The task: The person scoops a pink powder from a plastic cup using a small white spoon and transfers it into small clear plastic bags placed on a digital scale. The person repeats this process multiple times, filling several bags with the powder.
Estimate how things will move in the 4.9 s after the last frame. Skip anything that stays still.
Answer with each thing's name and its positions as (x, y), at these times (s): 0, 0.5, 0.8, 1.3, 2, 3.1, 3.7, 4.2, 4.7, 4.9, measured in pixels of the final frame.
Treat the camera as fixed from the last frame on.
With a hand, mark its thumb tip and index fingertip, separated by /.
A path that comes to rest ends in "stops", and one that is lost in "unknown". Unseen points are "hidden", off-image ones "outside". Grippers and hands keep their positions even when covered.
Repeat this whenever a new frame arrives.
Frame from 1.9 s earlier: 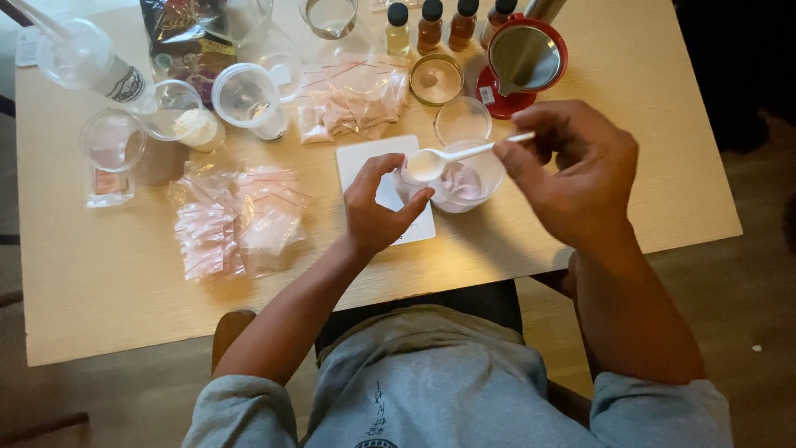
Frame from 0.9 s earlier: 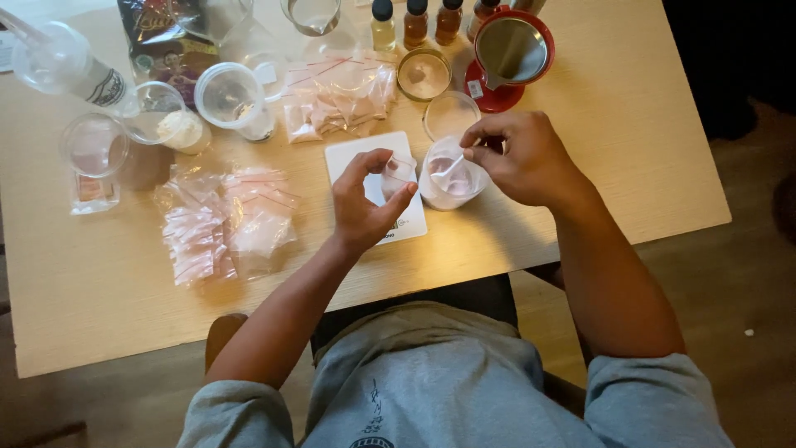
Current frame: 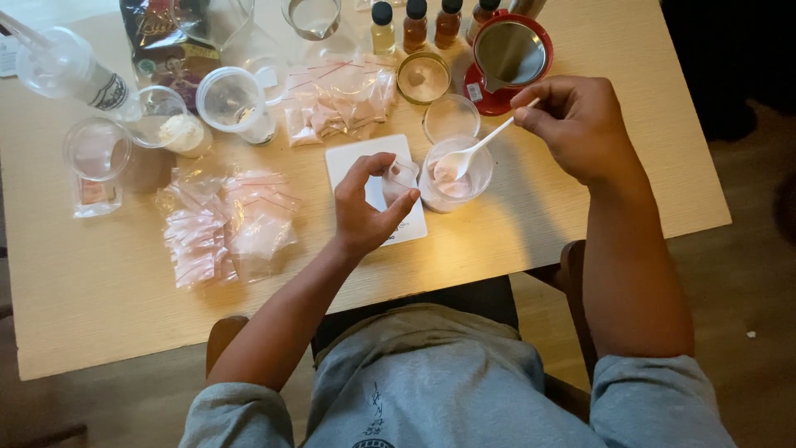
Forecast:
small white plastic spoon: (475, 147) (481, 143) (487, 137) (473, 135) (452, 151) (458, 154) stops
small clear zip bag: (399, 182) (399, 181) (399, 183) (404, 186) (401, 183) (361, 179) (361, 179) (361, 179) (361, 179) (369, 173)
left hand: (414, 189)/(394, 164) (415, 190)/(392, 161) (416, 190)/(393, 162) (422, 193)/(397, 166) (416, 188)/(391, 160) (325, 155)/(326, 148) (334, 182)/(336, 161) (340, 178)/(340, 160) (369, 185)/(355, 163) (371, 190)/(363, 173)
right hand: (513, 113)/(512, 109) (517, 111)/(516, 105) (525, 107)/(523, 99) (517, 105)/(516, 96) (494, 130)/(495, 112) (400, 234)/(415, 236) (399, 191)/(390, 180) (401, 188)/(393, 177) (400, 183)/(390, 176) (393, 201)/(385, 193)

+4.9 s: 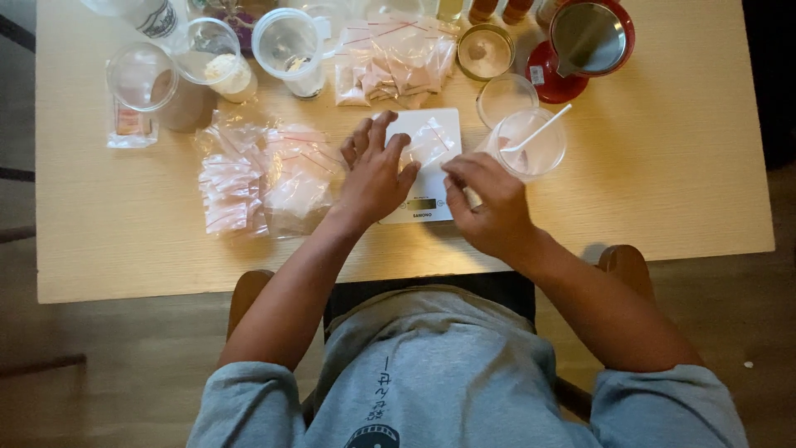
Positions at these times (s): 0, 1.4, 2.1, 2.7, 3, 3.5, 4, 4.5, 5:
small clear zip bag: (427, 144) (423, 190) (422, 193) (422, 183) (416, 165) (417, 129) (397, 69) stops
left hand: (414, 164)/(408, 146) (416, 181)/(414, 184) (425, 192)/(422, 187) (406, 173)/(405, 172) (395, 156)/(389, 117) (314, 115)/(311, 91) (290, 148)/(288, 135) (322, 177)/(303, 152) (303, 159)/(301, 157)
right hand: (448, 178)/(442, 168) (436, 180)/(435, 183) (435, 181)/(436, 192) (420, 195)/(417, 192) (419, 179)/(422, 186) (395, 126)/(406, 106) (403, 220)/(393, 205) (337, 177)/(330, 160) (316, 166)/(313, 160)

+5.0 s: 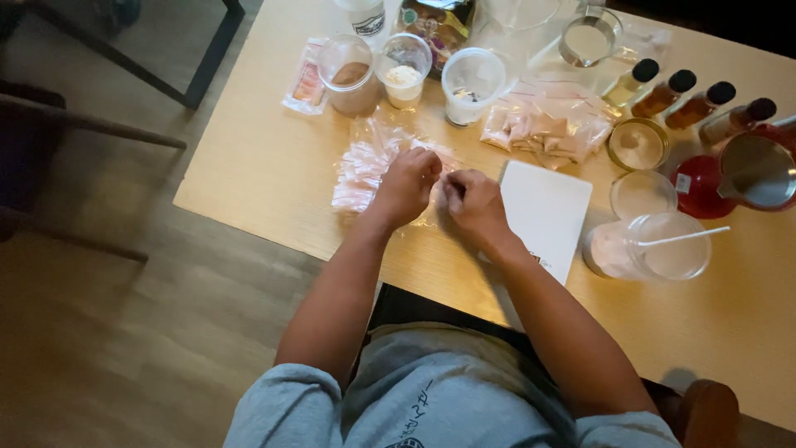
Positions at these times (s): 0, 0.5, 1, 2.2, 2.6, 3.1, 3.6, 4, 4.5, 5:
small white plastic spoon: (674, 239) (674, 239) (674, 239) (674, 239) (674, 239) (679, 238) (634, 249) (655, 240) (626, 249) (642, 246)
small clear zip bag: (442, 179) (542, 214) (554, 232) (554, 243) (551, 243) (590, 228) (577, 239) (577, 240) stops
left hand: (435, 177)/(436, 174) (542, 223)/(532, 212) (552, 236)/(545, 243) (557, 262)/(568, 230) (550, 263)/(563, 230) (600, 250)/(601, 208) (585, 260)/(592, 219) (583, 260)/(590, 220) (585, 268)/(593, 234) (584, 264)/(587, 230)
right hand: (445, 187)/(443, 181) (541, 215)/(546, 226) (541, 254)/(551, 244) (563, 246)/(554, 240) (549, 250)/(559, 237) (726, 226)/(747, 215) (688, 235)/(695, 229) (701, 244)/(698, 235) (677, 252)/(675, 242) (713, 234)/(717, 225)

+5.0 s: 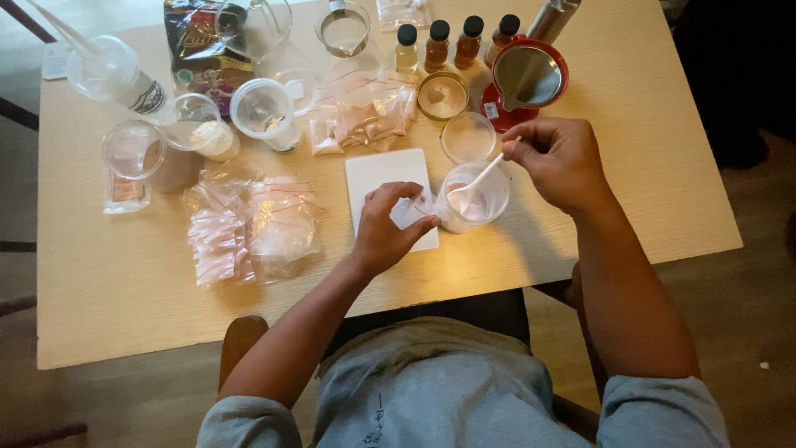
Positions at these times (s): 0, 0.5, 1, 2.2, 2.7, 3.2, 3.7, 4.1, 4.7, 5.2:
small white plastic spoon: (479, 178) (493, 162) (503, 154) (451, 183) (502, 147) (474, 191) (488, 173) (500, 162) (501, 158) (484, 168)
left hand: (434, 219)/(419, 191) (434, 216)/(417, 184) (444, 212)/(422, 176) (446, 204)/(420, 176) (437, 202)/(410, 171) (440, 216)/(419, 182) stops
right hand: (503, 146)/(501, 138) (529, 127)/(529, 118) (541, 119)/(541, 107) (467, 169)/(468, 158) (549, 119)/(555, 103) (480, 177)/(475, 170) (523, 138)/(522, 128) (547, 128)/(547, 120) (557, 125)/(560, 115) (532, 136)/(537, 127)

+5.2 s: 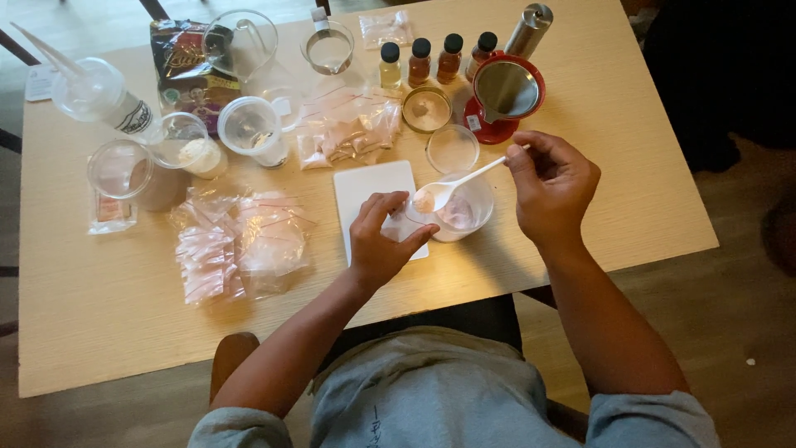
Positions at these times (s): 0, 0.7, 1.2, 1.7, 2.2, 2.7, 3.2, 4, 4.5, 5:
small white plastic spoon: (468, 178) (456, 186) (452, 189) (494, 160) (448, 205) stops
small clear zip bag: (407, 219) (405, 219) (404, 219) (397, 213) (385, 203) (384, 211) (384, 211) (397, 202) (362, 228) (371, 240)
left hand: (430, 226)/(405, 193) (432, 224)/(405, 194) (431, 225)/(404, 193) (420, 216)/(391, 188) (410, 206)/(362, 158) (304, 182)/(279, 136) (326, 180)/(308, 143) (399, 213)/(391, 199) (372, 233)/(362, 225) (370, 233)/(369, 231)
right hand: (513, 146)/(516, 138) (491, 161)/(498, 151) (489, 157)/(492, 149) (550, 128)/(554, 118) (491, 161)/(491, 137) (480, 170)/(484, 143) (456, 202)/(447, 190) (390, 267)/(379, 261) (379, 232)/(386, 203) (380, 225)/(379, 231)

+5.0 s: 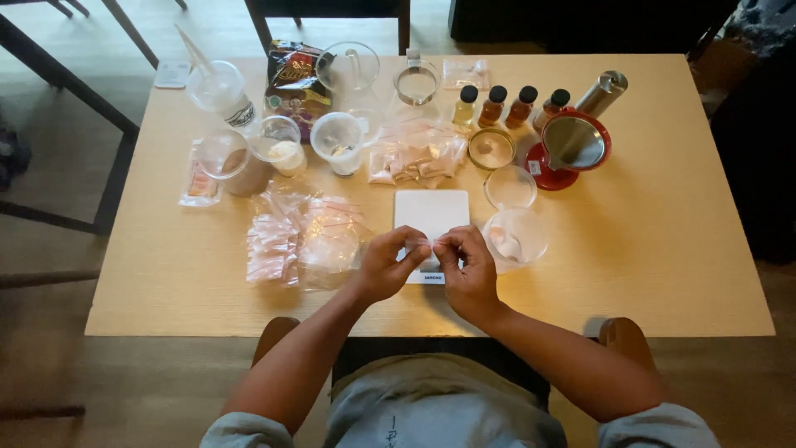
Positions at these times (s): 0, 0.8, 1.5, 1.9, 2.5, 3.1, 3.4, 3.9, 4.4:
small clear zip bag: (429, 254) (430, 257) (434, 241) (437, 238) (434, 224) (414, 198) (425, 155) (423, 161) (423, 161)
left hand: (427, 248)/(426, 246) (434, 249)/(431, 246) (420, 234)/(419, 233) (432, 266)/(426, 252) (426, 251)/(422, 243) (408, 223)/(404, 204) (391, 213)/(369, 178) (383, 216)/(383, 204) (337, 243)/(326, 221)
right hand: (439, 241)/(437, 247) (442, 243)/(439, 250) (431, 248)/(427, 246) (439, 241)/(435, 243) (428, 243)/(432, 247) (416, 210)/(418, 217) (416, 163)/(419, 165) (409, 180)/(406, 193) (360, 226)/(356, 209)

